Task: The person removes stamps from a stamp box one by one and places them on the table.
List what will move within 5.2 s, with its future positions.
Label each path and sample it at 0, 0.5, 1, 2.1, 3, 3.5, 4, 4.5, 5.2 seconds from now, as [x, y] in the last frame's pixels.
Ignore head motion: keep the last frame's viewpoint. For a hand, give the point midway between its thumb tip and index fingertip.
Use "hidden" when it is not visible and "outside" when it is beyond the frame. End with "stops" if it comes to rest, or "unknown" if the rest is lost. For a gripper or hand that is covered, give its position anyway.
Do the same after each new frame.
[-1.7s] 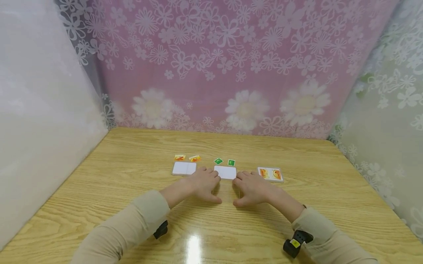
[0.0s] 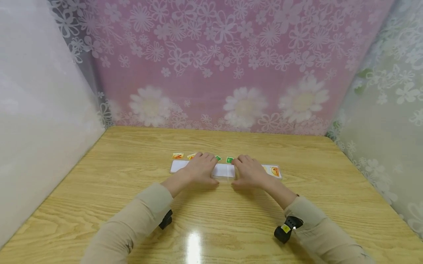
left hand: [222, 173] [220, 171] [221, 170] [221, 171] [221, 170] [221, 170] [222, 170] [221, 172] [227, 166]

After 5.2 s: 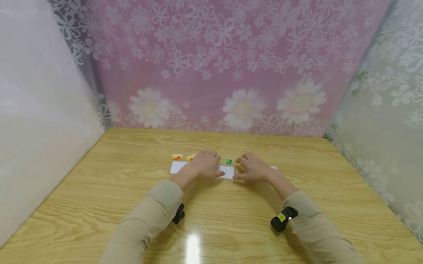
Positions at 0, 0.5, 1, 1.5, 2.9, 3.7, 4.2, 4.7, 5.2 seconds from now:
left hand: [226, 167] [237, 165] [255, 168] [261, 171] [264, 175] [264, 174] stops
right hand: [239, 169] [256, 167] [268, 170] [273, 172] [271, 175] [271, 174] [270, 174] [270, 173] [275, 169]

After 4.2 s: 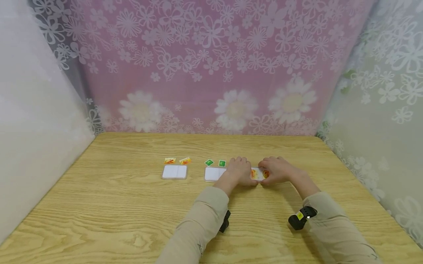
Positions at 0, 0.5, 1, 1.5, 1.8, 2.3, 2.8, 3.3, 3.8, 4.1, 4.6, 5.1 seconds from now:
clear plastic box lid: [260, 174] [259, 173] [259, 173] [259, 173] [260, 174] [263, 185] [261, 195] stops
right hand: [263, 174] [263, 173] [267, 169] [271, 171] [273, 176] [271, 188] [268, 198] [265, 185] [271, 167] [270, 167] [268, 171] [269, 171]

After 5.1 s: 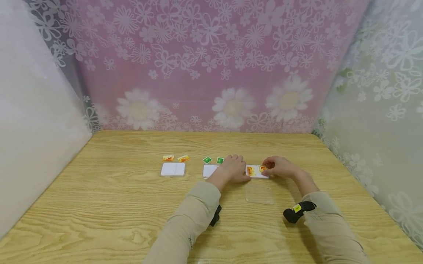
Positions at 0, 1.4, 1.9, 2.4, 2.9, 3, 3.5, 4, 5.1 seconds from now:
yellow and red stamp: [262, 169] [262, 168] [262, 162] [262, 155] [260, 157] stops
right hand: [266, 169] [267, 165] [271, 159] [270, 154] [269, 156] stops

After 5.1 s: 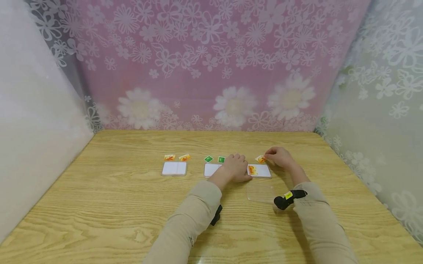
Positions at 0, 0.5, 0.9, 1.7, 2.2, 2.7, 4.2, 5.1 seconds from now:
yellow and red stamp: [252, 170] [252, 170] [252, 170] [251, 170] [251, 170] [252, 168] [255, 165] [256, 156]
right hand: [269, 155] [269, 154] [266, 156] [257, 166] [257, 168] [256, 168] [263, 163] [264, 154]

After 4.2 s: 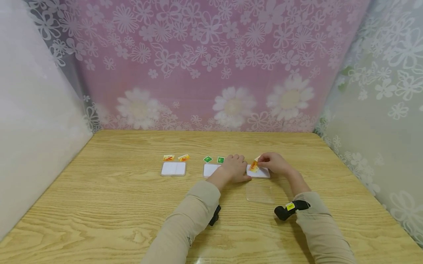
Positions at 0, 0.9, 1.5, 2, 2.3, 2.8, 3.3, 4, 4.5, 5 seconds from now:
yellow and red stamp: [254, 166] [255, 157] [249, 156] [248, 157] stops
left hand: [252, 172] [252, 172] [252, 172] [252, 172] [252, 171] [252, 172] [252, 172] [246, 166] [242, 165] [246, 169]
right hand: [262, 163] [264, 155] [258, 154] [255, 156] [254, 157] [254, 158] [255, 159] [260, 155] [262, 158] [266, 168]

